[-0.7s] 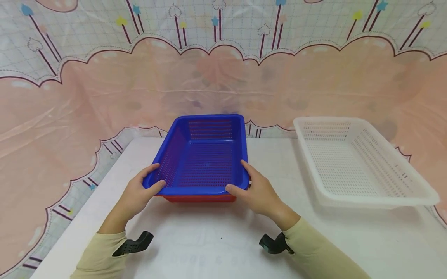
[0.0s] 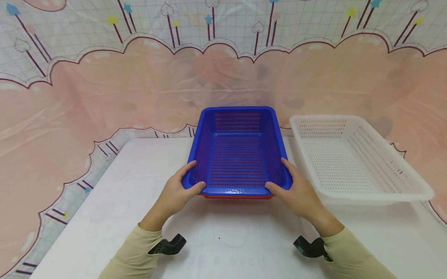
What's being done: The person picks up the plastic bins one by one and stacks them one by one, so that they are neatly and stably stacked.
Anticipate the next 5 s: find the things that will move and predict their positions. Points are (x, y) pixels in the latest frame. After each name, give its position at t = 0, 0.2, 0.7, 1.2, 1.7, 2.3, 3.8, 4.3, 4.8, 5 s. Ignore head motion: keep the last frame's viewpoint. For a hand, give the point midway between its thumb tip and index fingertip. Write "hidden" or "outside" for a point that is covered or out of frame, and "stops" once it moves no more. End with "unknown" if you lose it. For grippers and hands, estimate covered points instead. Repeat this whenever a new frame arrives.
blue plastic basket: (238, 151) (244, 155) (244, 155) (245, 155) stops
white plastic basket: (349, 159) (349, 159) (349, 159) (349, 159) (349, 159) (349, 159) (350, 158) (367, 159) (356, 133) (341, 127)
left hand: (195, 172) (202, 174) (204, 174) (204, 173) (205, 174) (255, 171) (330, 183) (334, 176) (305, 155) (288, 154)
right hand: (271, 170) (276, 171) (277, 173) (277, 173) (279, 173) (325, 173) (402, 178) (426, 177) unknown

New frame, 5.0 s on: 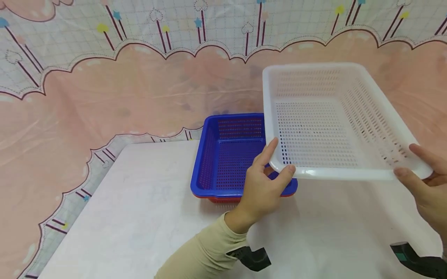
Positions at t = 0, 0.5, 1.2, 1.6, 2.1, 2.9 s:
white plastic basket: (332, 123) (294, 116) (249, 128) (245, 138) (244, 140) (241, 155)
left hand: (281, 152) (240, 156) (197, 164) (191, 165) (190, 165) (191, 170)
right hand: (396, 153) (353, 153) (300, 161) (293, 165) (292, 166) (285, 172)

